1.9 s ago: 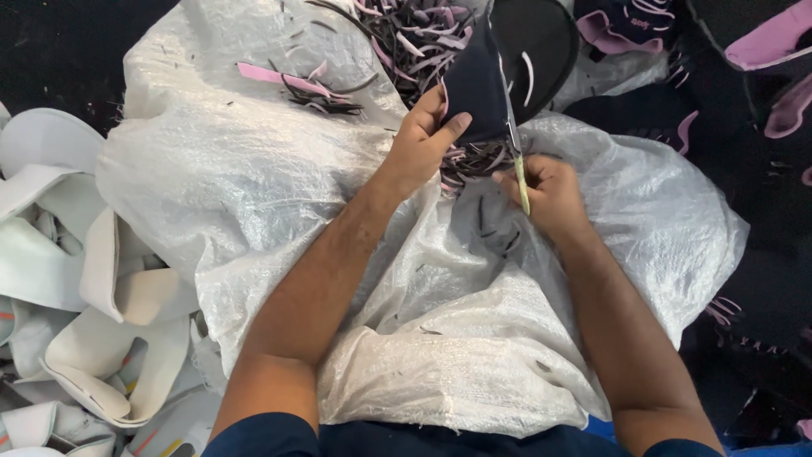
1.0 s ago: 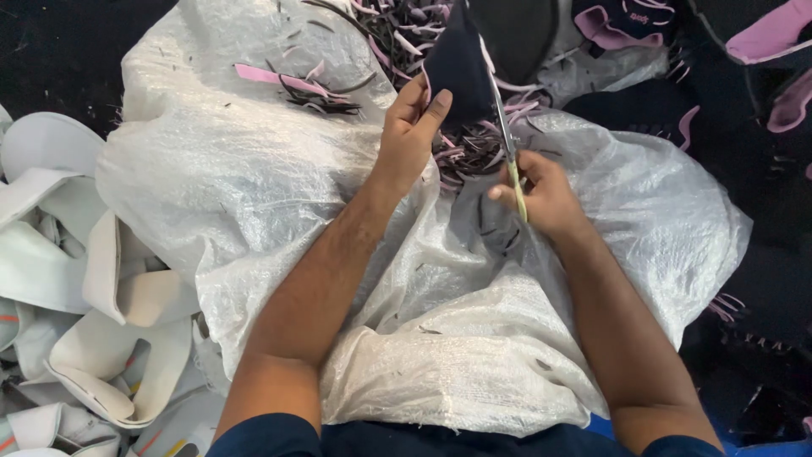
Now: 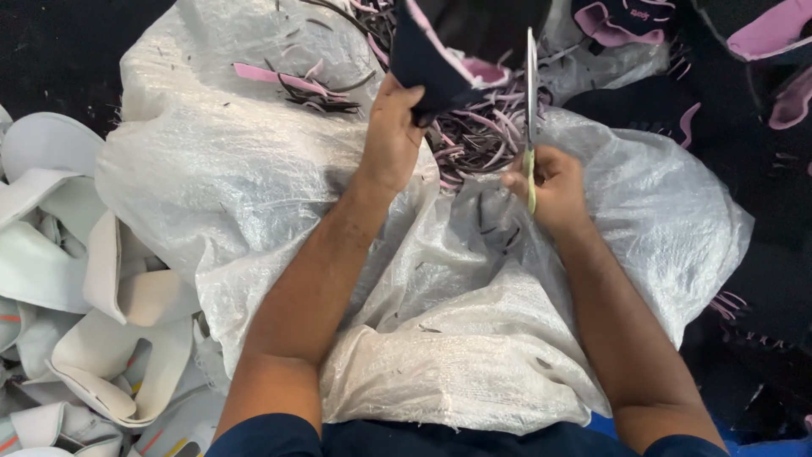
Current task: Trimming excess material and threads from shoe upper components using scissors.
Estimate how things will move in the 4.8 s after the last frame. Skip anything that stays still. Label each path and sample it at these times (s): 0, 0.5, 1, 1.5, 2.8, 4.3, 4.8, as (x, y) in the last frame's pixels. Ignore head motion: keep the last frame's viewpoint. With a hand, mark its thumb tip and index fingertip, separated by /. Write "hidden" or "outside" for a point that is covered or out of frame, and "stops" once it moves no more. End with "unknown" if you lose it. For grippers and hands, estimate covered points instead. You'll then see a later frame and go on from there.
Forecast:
scissors with yellow-green handles: (529, 140) (508, 152) (521, 170) (521, 125) (495, 167) (528, 129) (522, 132)
navy shoe upper with pink laces and lining: (457, 51) (499, 60) (525, 76) (469, 47) (473, 128) (480, 120) (471, 137)
left hand: (419, 90)/(429, 60) (457, 109)/(450, 101) (442, 116)/(450, 122) (466, 122)/(433, 58) (433, 85)/(488, 131) (451, 116)/(440, 77) (440, 119)/(433, 84)
right hand: (500, 178)/(514, 176) (486, 191)/(504, 180) (495, 170)/(514, 172) (504, 158)/(533, 161) (510, 180)/(517, 155) (527, 158)/(544, 163) (524, 166)/(550, 136)

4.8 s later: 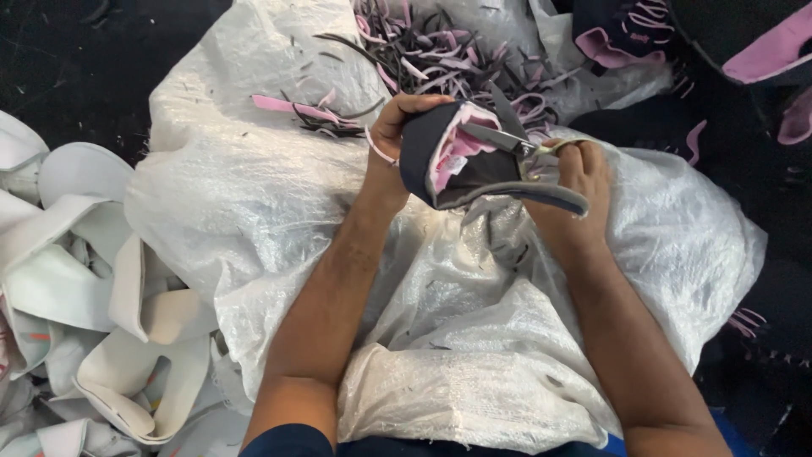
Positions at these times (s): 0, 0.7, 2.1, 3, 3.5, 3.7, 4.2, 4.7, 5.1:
scissors with yellow-green handles: (523, 146) (497, 208) (498, 194) (503, 224) (503, 233) (505, 232) (512, 235) (514, 238) (500, 184)
navy shoe upper with pink laces and lining: (472, 152) (481, 110) (440, 92) (475, 125) (493, 138) (485, 131) (492, 136) (495, 146) (472, 110)
left hand: (442, 136)/(435, 104) (404, 108)/(412, 103) (396, 122)/(408, 109) (407, 117)/(410, 107) (432, 130)/(434, 132) (414, 123)/(426, 122) (434, 134)/(440, 133) (447, 146)/(449, 146) (418, 137)/(452, 139)
right hand: (526, 178)/(551, 149) (493, 222)/(520, 219) (498, 235)/(500, 239) (484, 212)/(492, 198) (482, 213)/(492, 189) (495, 213)/(498, 173) (499, 207)/(504, 179) (505, 209)/(500, 188) (484, 209)/(497, 211)

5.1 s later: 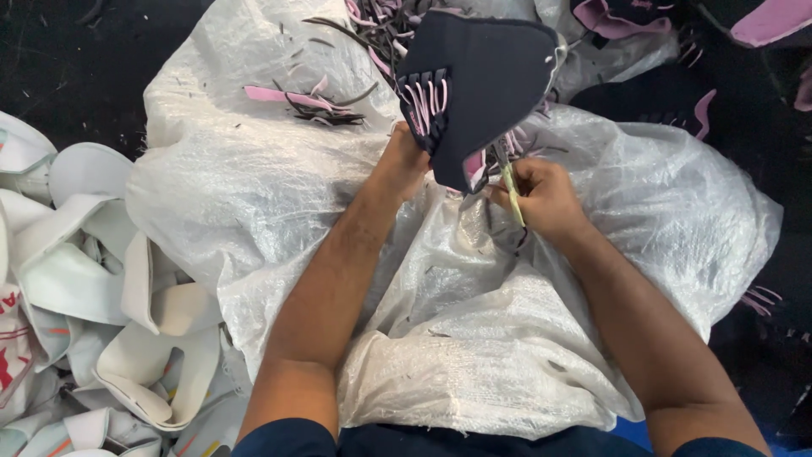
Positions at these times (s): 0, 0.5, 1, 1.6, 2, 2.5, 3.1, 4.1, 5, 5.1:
scissors with yellow-green handles: (505, 168) (508, 173) (523, 155) (593, 113) (574, 116) (575, 117) (554, 118) (561, 122) (555, 129) (555, 139)
navy shoe upper with pink laces and lining: (472, 91) (481, 102) (474, 101) (507, 121) (493, 114) (506, 114) (448, 88) (512, 107) (487, 123) (485, 128)
left hand: (416, 122)/(453, 123) (449, 127)/(463, 128) (458, 125)/(480, 121) (482, 185)/(493, 167) (471, 166)/(466, 123) (470, 136)/(484, 135) (486, 153)/(482, 113) (485, 132)/(470, 103) (496, 145)/(472, 113) (498, 149)/(471, 110)
right hand: (488, 194)/(502, 196) (490, 192)/(501, 193) (500, 171)/(507, 181) (538, 143)/(544, 141) (527, 150)/(533, 154) (527, 146)/(532, 148) (523, 150)/(524, 150) (525, 161)/(544, 157) (520, 173)/(539, 168) (514, 182)/(530, 173)

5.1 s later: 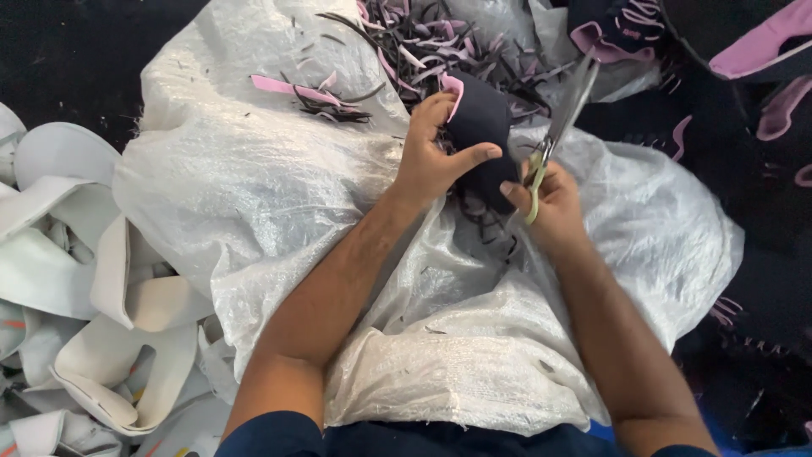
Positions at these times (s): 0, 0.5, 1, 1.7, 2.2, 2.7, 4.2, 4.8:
scissors with yellow-green handles: (546, 150) (473, 204) (470, 207) (475, 203) (479, 202) (484, 200) (498, 193) (503, 180)
navy shoe upper with pink laces and lining: (482, 133) (420, 123) (398, 116) (413, 124) (416, 126) (426, 141) (444, 148) (440, 146)
left hand: (496, 154)/(472, 115) (417, 81)/(409, 63) (399, 86)/(383, 61) (411, 86)/(398, 73) (411, 87)/(402, 74) (436, 106)/(413, 101) (462, 122)/(451, 110) (460, 122)/(446, 114)
right hand: (505, 188)/(521, 181) (454, 246)/(458, 237) (477, 259)/(455, 235) (480, 246)/(460, 239) (469, 246)/(463, 229) (479, 241)/(469, 231) (480, 227)/(472, 220) (482, 208)/(482, 217)

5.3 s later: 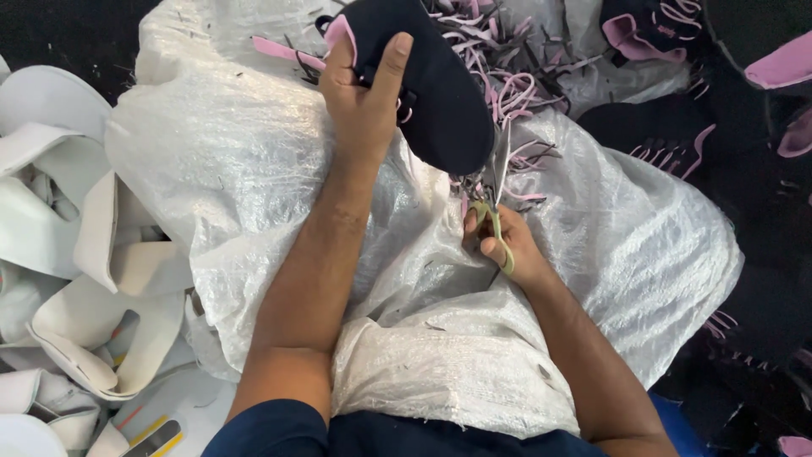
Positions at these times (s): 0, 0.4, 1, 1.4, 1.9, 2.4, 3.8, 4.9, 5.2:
scissors with yellow-green handles: (492, 197) (500, 185) (508, 181) (499, 191) (504, 182) (538, 165) (539, 167) (557, 162) (544, 170)
navy shoe upper with pink laces and lining: (425, 86) (425, 83) (443, 88) (441, 88) (453, 78) (471, 64) (449, 57) (496, 89) (493, 86)
left hand: (400, 41)/(398, 27) (384, 40)/(384, 29) (401, 47)/(403, 37) (395, 48)/(399, 53) (406, 52)/(410, 58) (464, 87)/(439, 56) (449, 78)/(427, 57) (484, 118)/(470, 81) (480, 111)/(463, 76)
right hand: (489, 247)/(471, 230) (481, 221)/(484, 229) (486, 209)/(485, 223) (478, 228)/(478, 226) (489, 232)/(480, 217) (508, 198)/(502, 208) (497, 191)/(502, 192) (554, 200)/(509, 197) (522, 194)/(509, 205)

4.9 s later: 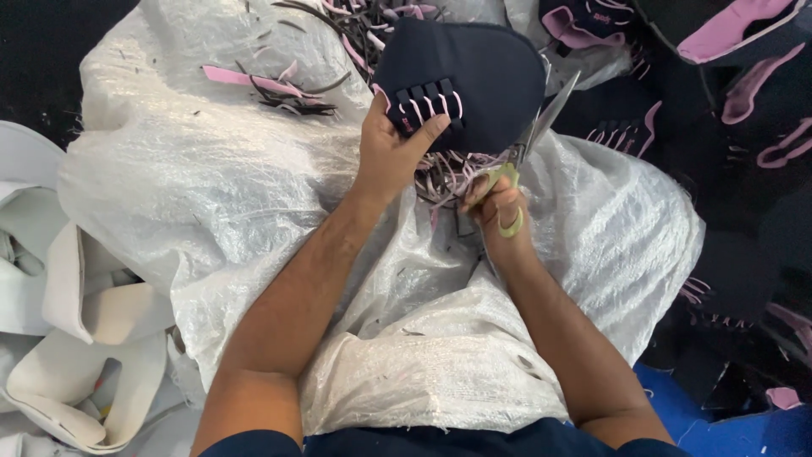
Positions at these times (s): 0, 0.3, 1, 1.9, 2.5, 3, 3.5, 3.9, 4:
scissors with yellow-green handles: (519, 155) (509, 163) (501, 162) (491, 179) (486, 168) (482, 169) stops
navy shoe upper with pink laces and lining: (459, 86) (456, 84) (314, 57) outside (742, 157) stops
small bunch of pink and black trimmings: (275, 89) (275, 89) (275, 89) (275, 89) (275, 89) (255, 89) (251, 111) (271, 127) (272, 132)
left hand: (441, 119)/(423, 85) (436, 113)/(416, 80) (275, 67)/(261, 45) (619, 134)/(638, 109) (359, 96)/(347, 62) (325, 84)/(321, 80) (338, 139)/(313, 95) (360, 153)/(327, 106) (361, 156)/(328, 108)
right hand: (520, 192)/(479, 193) (490, 189)/(481, 201) (481, 181)/(473, 199) (478, 176)/(468, 197) (466, 188)/(464, 204) (462, 188)/(461, 211) (463, 194)/(462, 209) stops

